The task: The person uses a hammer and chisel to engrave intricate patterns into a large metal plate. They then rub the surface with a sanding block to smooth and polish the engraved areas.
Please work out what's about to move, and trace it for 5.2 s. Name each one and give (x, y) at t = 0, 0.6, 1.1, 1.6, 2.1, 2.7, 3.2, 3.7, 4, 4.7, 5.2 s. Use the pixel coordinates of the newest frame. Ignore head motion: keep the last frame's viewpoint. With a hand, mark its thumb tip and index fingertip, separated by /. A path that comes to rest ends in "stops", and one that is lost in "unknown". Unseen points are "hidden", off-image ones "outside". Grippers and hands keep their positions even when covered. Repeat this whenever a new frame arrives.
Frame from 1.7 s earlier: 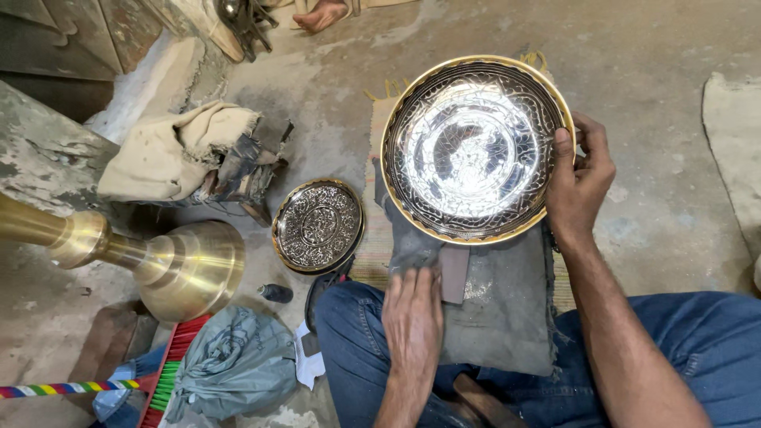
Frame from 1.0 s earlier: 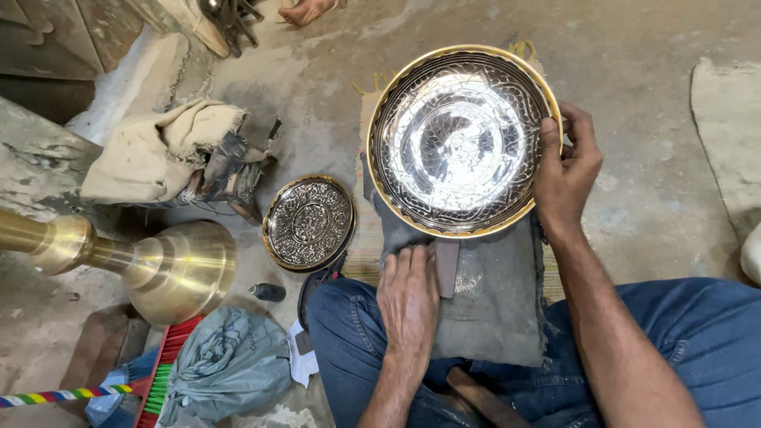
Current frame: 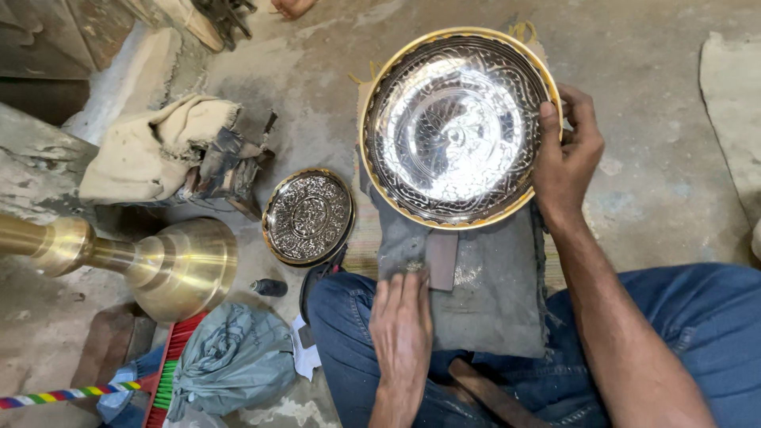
large engraved metal plate with gold rim: (460, 128) (462, 128) (461, 128) (469, 129) (475, 134) (473, 190) stops
small thin metal chisel: hidden hidden hidden (423, 242) (422, 247) (418, 265) (433, 264) (446, 252) stops
left hand: (422, 279)/(419, 268) (428, 264)/(423, 256) (432, 241)/(429, 237) (421, 244)/(426, 242) (424, 251)/(427, 249) (432, 257)/(435, 255) (440, 262)/(451, 251) (447, 258)/(459, 250) (447, 259)/(455, 249) (451, 263)/(447, 250) (450, 262)/(444, 250)
right hand: (547, 103)/(551, 88) (548, 105)/(552, 92) (547, 103)/(551, 89) (554, 116)/(564, 100) (560, 137)/(564, 111) (553, 170)/(566, 135) (479, 244)/(474, 220) (462, 253)/(454, 241) stops

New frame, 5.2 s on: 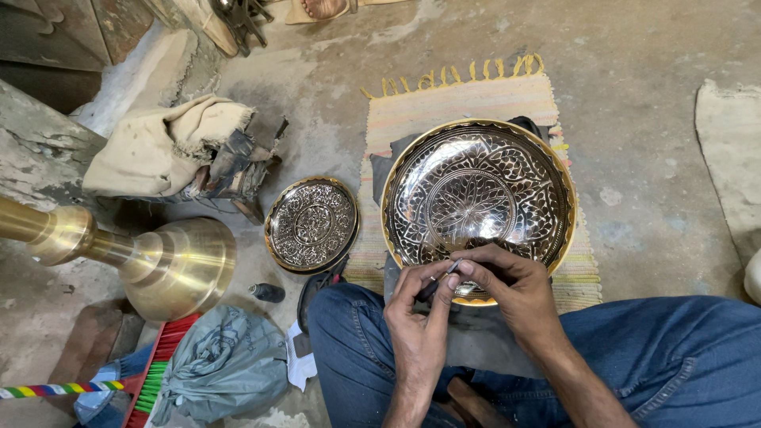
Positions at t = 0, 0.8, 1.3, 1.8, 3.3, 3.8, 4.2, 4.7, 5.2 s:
large engraved metal plate with gold rim: (478, 212) (478, 212) (478, 212) (478, 212) (487, 162) (481, 165) stops
left hand: (456, 278)/(450, 266) (456, 279)/(452, 266) (455, 280)/(451, 267) (451, 278)/(448, 265) (429, 305)/(427, 284) (426, 305)/(425, 283) (425, 313)/(428, 285) (428, 304)/(432, 283) (428, 305)/(429, 280)
right hand: (466, 270)/(457, 258) (465, 270)/(457, 259) (466, 271)/(458, 258) (466, 273)/(457, 259) (580, 133)/(576, 113) (570, 131)/(567, 112) (570, 132)/(566, 112) (569, 135)/(570, 111) (569, 136)/(573, 111)

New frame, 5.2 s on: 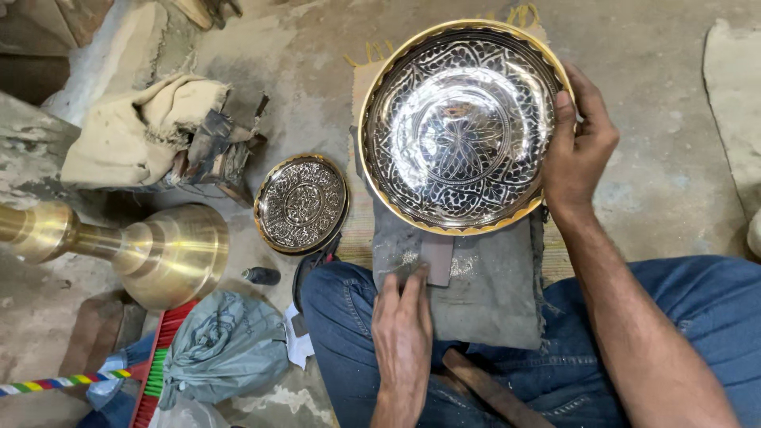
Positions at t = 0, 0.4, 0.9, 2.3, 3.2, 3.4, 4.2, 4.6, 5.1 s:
right hand: (563, 93)/(567, 64) (561, 94)/(566, 66) (556, 94)/(560, 68) (553, 94)/(558, 68) (550, 98)/(554, 72) (552, 96)/(553, 68) (550, 96)/(552, 69) (550, 96)/(553, 70) (549, 96)/(572, 55)

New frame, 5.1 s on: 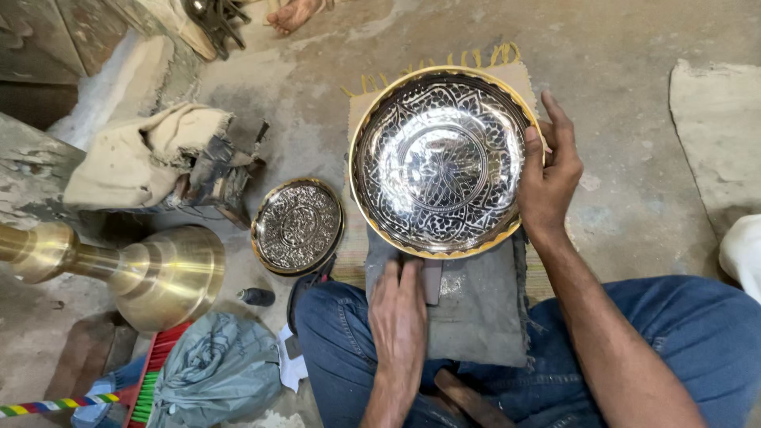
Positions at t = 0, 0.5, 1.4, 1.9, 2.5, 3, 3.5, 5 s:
right hand: (529, 128)/(548, 92) (530, 141)/(507, 141) (531, 143)/(509, 146) (532, 142)/(510, 147) (536, 137)/(517, 148) (535, 136)/(516, 150) (537, 134)/(519, 149) (537, 141)/(519, 151)

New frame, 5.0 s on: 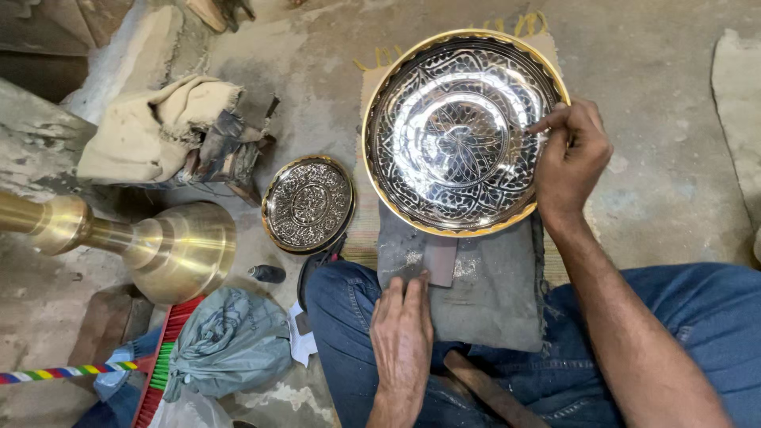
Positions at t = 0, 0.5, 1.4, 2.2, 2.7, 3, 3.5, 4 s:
left hand: (421, 280)/(420, 265) (423, 271)/(423, 254) (417, 269)/(417, 259) (414, 283)/(416, 261) (418, 270)/(418, 260) stops

